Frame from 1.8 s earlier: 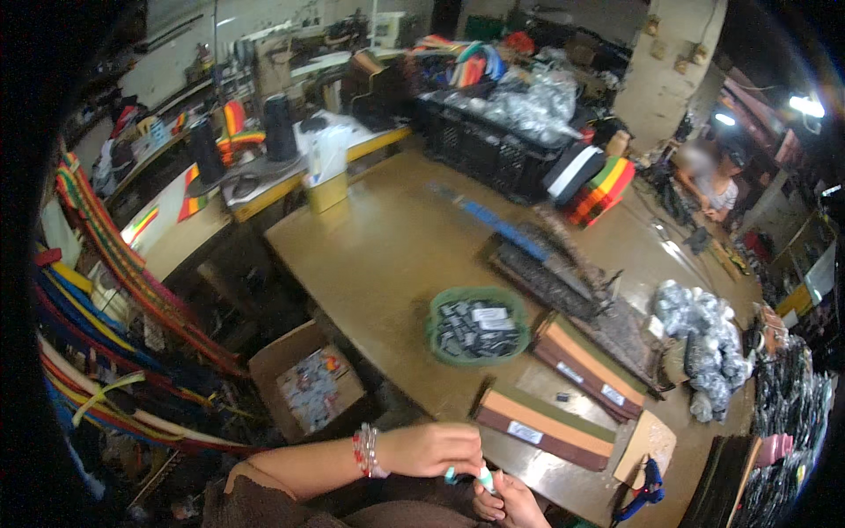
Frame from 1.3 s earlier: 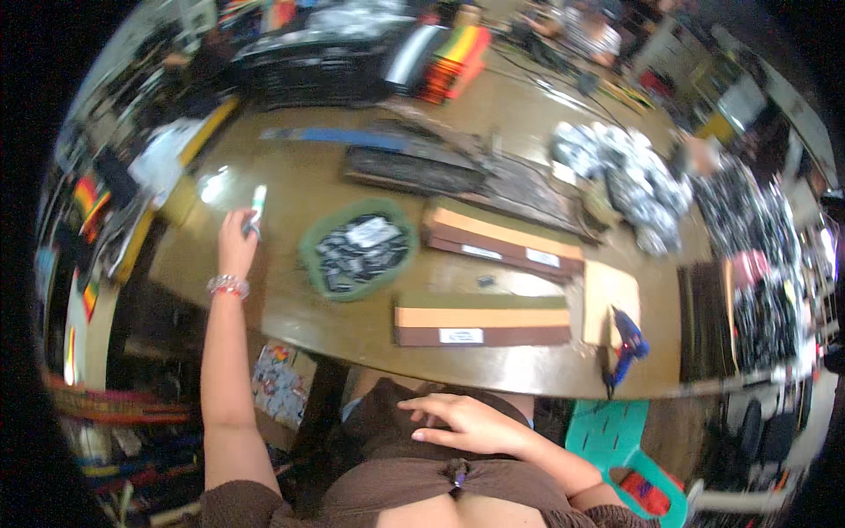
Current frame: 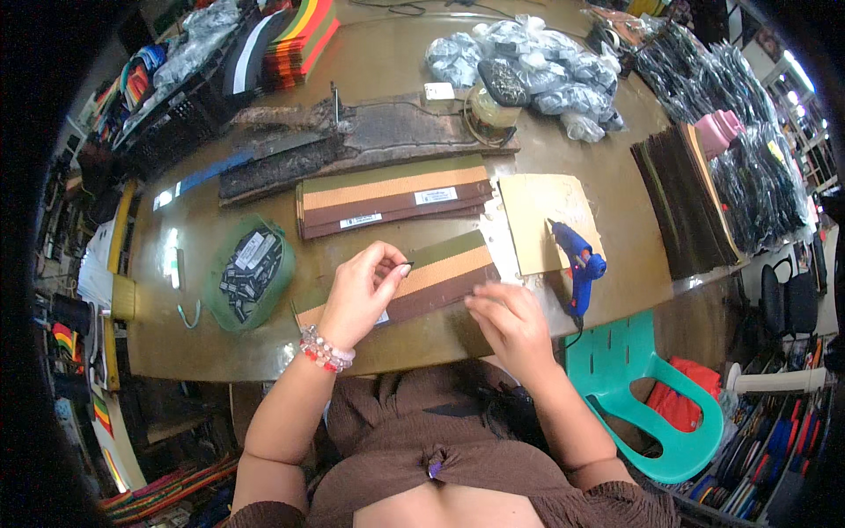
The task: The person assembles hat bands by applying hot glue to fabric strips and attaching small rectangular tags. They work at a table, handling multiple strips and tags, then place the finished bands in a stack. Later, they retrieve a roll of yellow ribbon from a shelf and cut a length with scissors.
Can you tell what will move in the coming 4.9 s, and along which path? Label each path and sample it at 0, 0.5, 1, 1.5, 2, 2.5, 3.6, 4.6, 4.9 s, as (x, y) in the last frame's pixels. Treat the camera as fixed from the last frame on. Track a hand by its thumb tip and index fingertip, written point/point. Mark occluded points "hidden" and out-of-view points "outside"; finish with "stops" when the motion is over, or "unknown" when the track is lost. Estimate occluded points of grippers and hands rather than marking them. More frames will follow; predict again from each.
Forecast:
blue hot glue gun: (580, 260) (580, 260) (596, 212) (492, 311) (489, 312) (580, 241) (581, 250) stops
small black tag: (409, 264) (407, 271) (421, 288) (421, 279) (419, 277) (435, 308) (464, 329) (440, 290) (441, 290)
left hand: (402, 270)/(395, 267) (403, 275)/(399, 272) (410, 288)/(419, 279) (408, 281)/(417, 271) (407, 277)/(416, 266) (422, 313)/(434, 299) (411, 314)/(422, 290) (426, 301)/(441, 280) (432, 302)/(442, 282)
right hand: (474, 318)/(472, 303) (503, 319)/(542, 282) (583, 224)/(607, 230) (477, 331)/(515, 317) (487, 332)/(523, 328) (580, 260)/(607, 252) (464, 336)/(464, 335) (449, 291)/(444, 288) (450, 291)/(447, 290)

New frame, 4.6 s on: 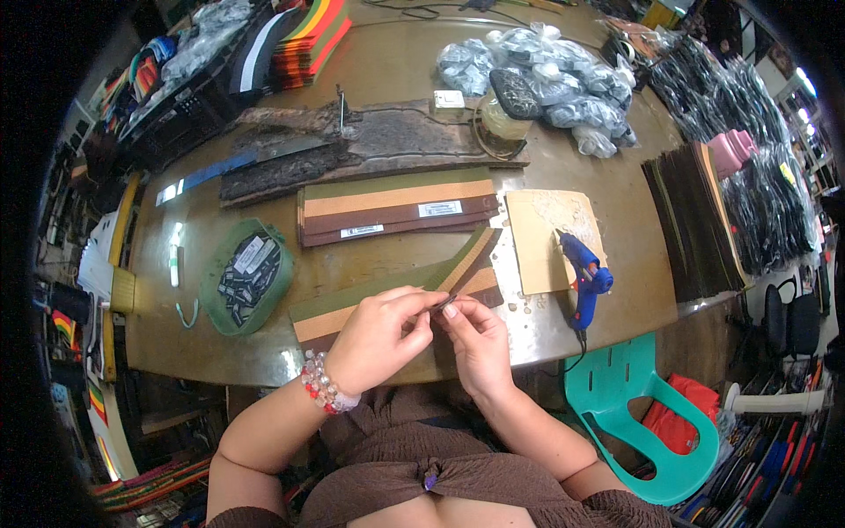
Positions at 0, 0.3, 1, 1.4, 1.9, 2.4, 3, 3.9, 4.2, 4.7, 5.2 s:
green, tan and brown striped fabric strip: (429, 284) (430, 283) (408, 181) (393, 200) stops
translucent glue stick: hidden hidden hidden hidden hidden (76, 288) (579, 415) (607, 368) (625, 368) (617, 368) (646, 346)
left hand: (424, 319)/(441, 298) (430, 320)/(442, 299) (369, 227)/(385, 182) (134, 242)/(133, 231) (100, 287)/(96, 278) (82, 291)/(79, 283) (530, 400)/(573, 375) (561, 344)/(582, 318) stops
right hand: (448, 308)/(443, 304) (450, 308)/(446, 306) (473, 195)/(473, 184) (504, 306)/(500, 301) (479, 330)/(477, 324) (475, 331)/(474, 325) (514, 362)/(522, 347) (583, 352)/(587, 360) (597, 349)/(601, 353) (587, 354)/(592, 359) (631, 341)/(639, 344)

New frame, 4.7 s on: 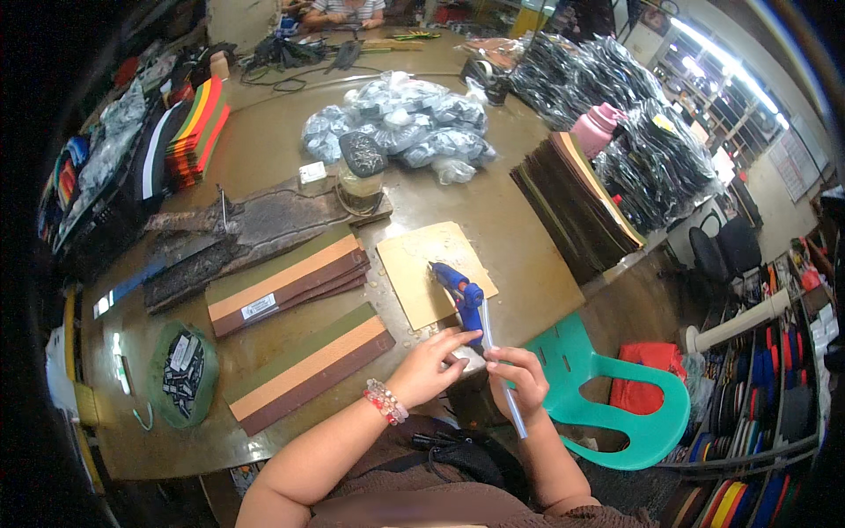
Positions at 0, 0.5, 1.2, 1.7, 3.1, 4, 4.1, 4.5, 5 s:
blue hot glue gun: (463, 294) (463, 294) (463, 292) (473, 217) (392, 360) (482, 256) stops
translucent glue stick: (502, 368) (533, 340) (534, 333) (520, 168) (482, 360) (542, 277) stops
left hand: (464, 364)/(477, 335) (468, 363)/(479, 333) (468, 363)/(482, 334) (340, 425)/(346, 404) (272, 419)/(255, 394) (172, 374)/(168, 364) (179, 360)/(174, 352) (182, 357)/(176, 347) (200, 359)/(198, 352)
right hand: (488, 364)/(491, 367) (526, 339)/(534, 338) (514, 311)/(521, 325) (467, 230)/(490, 231) (403, 382)/(422, 356) (477, 316)/(489, 307) (457, 329)/(465, 320) (448, 329)/(452, 324) (423, 348)/(422, 342)

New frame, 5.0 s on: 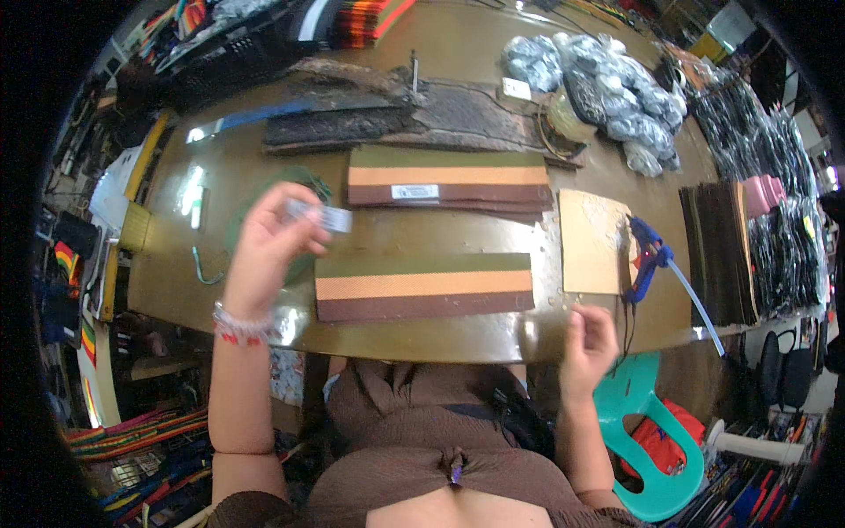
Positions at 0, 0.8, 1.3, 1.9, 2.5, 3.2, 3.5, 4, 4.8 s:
white printed label: (321, 215) (466, 303) (463, 304) stops
left hand: (323, 220)/(321, 212) (448, 304)/(433, 300) (446, 302)/(432, 293) (279, 211)/(287, 200) (286, 206)/(289, 197) (277, 202)/(274, 198) (273, 207)/(275, 193) (264, 203)/(268, 192) (339, 280)/(352, 271)
right hand: (567, 314)/(569, 308) (484, 301)/(498, 301) (449, 340)/(463, 291) (442, 356)/(473, 297) (439, 353)/(471, 293) unknown

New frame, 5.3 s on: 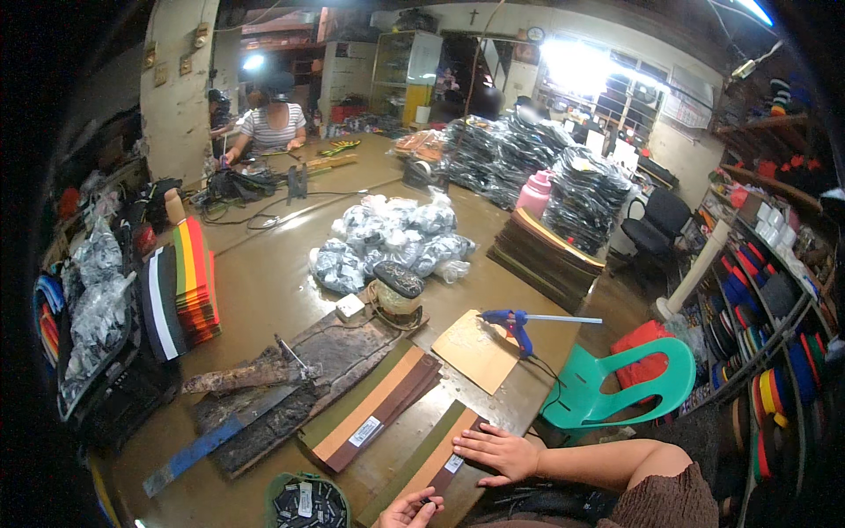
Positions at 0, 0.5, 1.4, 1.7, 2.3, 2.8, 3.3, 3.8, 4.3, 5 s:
small black tag: (426, 502) (429, 500) hidden hidden hidden hidden hidden (375, 503) (389, 498) (388, 499)
left hand: (433, 505)/(435, 489) (434, 507)/(434, 493) (391, 494)/(385, 487) (386, 493)/(377, 487) (383, 497)/(378, 489) (387, 494)/(380, 485) (391, 490)/(384, 483) (376, 495)/(378, 492) (393, 495)/(390, 487) (392, 494)/(390, 490)
right hand: (478, 482)/(457, 448) (471, 483)/(453, 447) (466, 497)/(429, 458) (467, 499)/(431, 462) (474, 498)/(436, 463) (471, 495)/(434, 460) (471, 484)/(441, 453) (472, 478)/(445, 449) stops

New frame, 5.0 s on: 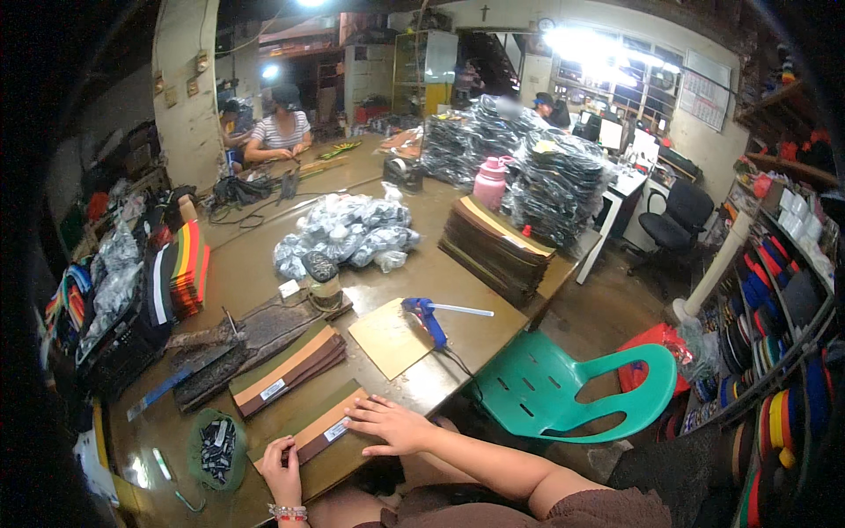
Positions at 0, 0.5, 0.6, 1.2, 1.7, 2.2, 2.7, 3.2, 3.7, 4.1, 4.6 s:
right hand: (365, 453)/(347, 421) (362, 450)/(347, 419) (362, 449)/(348, 419) (444, 121)/(494, 105) (355, 363)/(355, 347) (363, 399)/(363, 381) stops

